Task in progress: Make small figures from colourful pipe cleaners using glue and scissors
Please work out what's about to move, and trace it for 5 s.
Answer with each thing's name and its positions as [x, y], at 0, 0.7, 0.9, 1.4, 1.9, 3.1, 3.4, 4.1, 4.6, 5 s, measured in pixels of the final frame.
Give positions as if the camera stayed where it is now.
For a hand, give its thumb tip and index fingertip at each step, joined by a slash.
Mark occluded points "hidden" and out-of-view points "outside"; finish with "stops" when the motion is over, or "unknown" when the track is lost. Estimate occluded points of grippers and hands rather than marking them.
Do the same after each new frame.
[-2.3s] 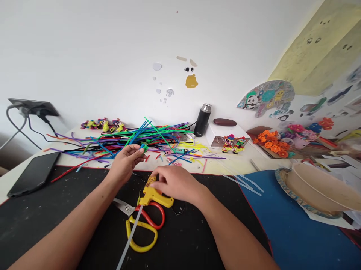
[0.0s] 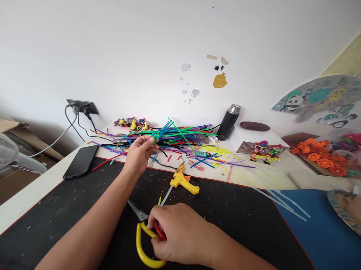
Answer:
scissors with yellow and red handles: [147, 229] [177, 168] [191, 158] [187, 175] [197, 165] [199, 163] [194, 166] [189, 174] [186, 175] [186, 176]
green and blue pipe cleaner figure: [155, 137] [151, 135] [167, 146] [173, 152] [172, 151] [175, 151] [170, 149] [172, 152] stops
left hand: [155, 138]/[150, 139] [151, 135]/[146, 134] [168, 145]/[164, 144] [177, 154]/[177, 153] [174, 149]/[169, 148] [176, 151]/[174, 150] [171, 147]/[169, 149] [173, 148]/[169, 151] [171, 147]/[167, 151] [172, 148]/[166, 153]
right hand: [155, 243]/[151, 230] [176, 173]/[176, 169] [192, 158]/[187, 156] [184, 168]/[177, 168] [193, 156]/[187, 157] [195, 154]/[188, 155] [190, 159]/[183, 157] [177, 172]/[182, 171] [177, 173]/[181, 174] [176, 174]/[181, 175]

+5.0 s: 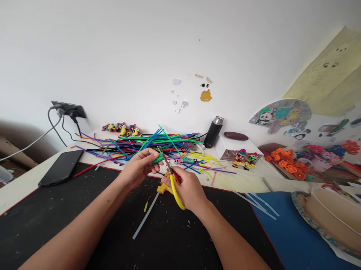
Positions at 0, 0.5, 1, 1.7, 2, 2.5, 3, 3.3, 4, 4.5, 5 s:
scissors with yellow and red handles: [173, 180] [173, 179] [174, 179] [180, 173] [181, 172] [177, 176] [174, 178] [174, 179] [176, 178] [179, 175] [175, 178]
left hand: [161, 153]/[155, 158] [161, 154]/[156, 158] [162, 155]/[156, 159] [160, 154]/[157, 156] [160, 155]/[157, 151] [161, 154]/[156, 150] [162, 156]/[158, 151] [163, 156]/[157, 151] [162, 153]/[158, 152] [158, 150]/[156, 154] [158, 150]/[155, 154]
right hand: [164, 179]/[168, 180] [163, 178]/[169, 180] [165, 178]/[170, 179] [167, 171]/[169, 171] [170, 169]/[170, 167] [164, 176]/[168, 170] [162, 179]/[169, 177] [162, 178]/[169, 178] [164, 176]/[168, 177] [164, 179]/[167, 168] [162, 179]/[169, 174]

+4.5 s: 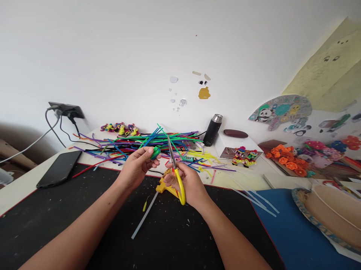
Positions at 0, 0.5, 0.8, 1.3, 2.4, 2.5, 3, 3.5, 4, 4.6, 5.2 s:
scissors with yellow and red handles: [177, 174] [173, 177] [172, 178] [173, 178] [175, 177] [175, 177] [185, 170] [183, 172] [183, 175] [184, 171] [179, 173]
green and blue pipe cleaner figure: [156, 152] [155, 152] [154, 153] [155, 153] [154, 152] [155, 152] [161, 158] [166, 165] [167, 164] [160, 156] [158, 154]
left hand: [155, 150]/[154, 153] [155, 149]/[153, 153] [156, 149]/[153, 153] [156, 150]/[153, 154] [154, 149]/[151, 153] [154, 149]/[151, 153] [164, 160]/[162, 155] [172, 171]/[170, 161] [168, 167]/[170, 158] [166, 159]/[163, 152] [164, 158]/[158, 152]
right hand: [162, 178]/[165, 167] [161, 178]/[167, 173] [159, 180]/[169, 179] [162, 178]/[170, 179] unknown

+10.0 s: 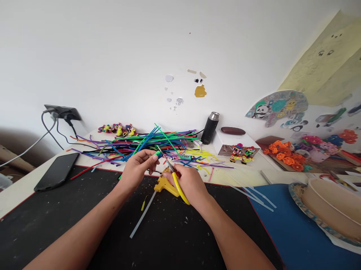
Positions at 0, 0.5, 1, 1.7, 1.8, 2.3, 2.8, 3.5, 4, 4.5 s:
scissors with yellow and red handles: [175, 176] [174, 177] [180, 170] [174, 177] [175, 175] [175, 175] [172, 177] stops
left hand: [159, 155]/[157, 157] [158, 155]/[156, 157] [154, 152]/[153, 158] [156, 153]/[155, 159] [156, 154]/[156, 155] [158, 155]/[151, 152] [159, 159]/[152, 153] [159, 159]/[153, 154] stops
right hand: [163, 174]/[171, 179] [161, 173]/[168, 177] [172, 163]/[166, 163] [161, 173]/[170, 177] [161, 172]/[169, 175] [162, 172]/[168, 172] [161, 175]/[170, 178] [162, 175]/[170, 179] [162, 175]/[169, 177] [166, 174]/[170, 178]

